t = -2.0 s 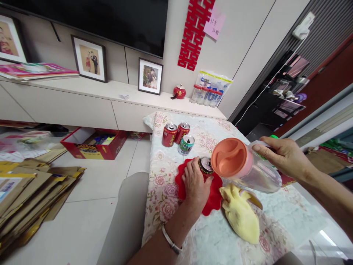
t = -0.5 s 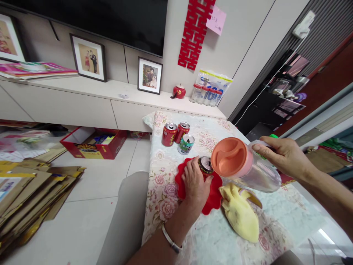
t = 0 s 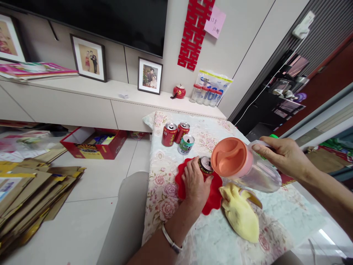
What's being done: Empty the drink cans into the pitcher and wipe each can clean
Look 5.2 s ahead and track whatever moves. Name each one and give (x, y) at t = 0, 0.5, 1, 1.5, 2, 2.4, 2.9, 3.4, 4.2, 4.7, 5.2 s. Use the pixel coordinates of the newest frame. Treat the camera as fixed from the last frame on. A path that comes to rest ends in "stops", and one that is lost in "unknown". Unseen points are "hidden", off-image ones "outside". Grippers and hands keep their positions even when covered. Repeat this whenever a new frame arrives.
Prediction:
clear plastic pitcher with orange lid: (247, 165) (246, 165) (247, 165) (247, 165) (247, 165) (247, 165) (246, 166) (243, 160) (239, 152) (239, 156) (237, 155)

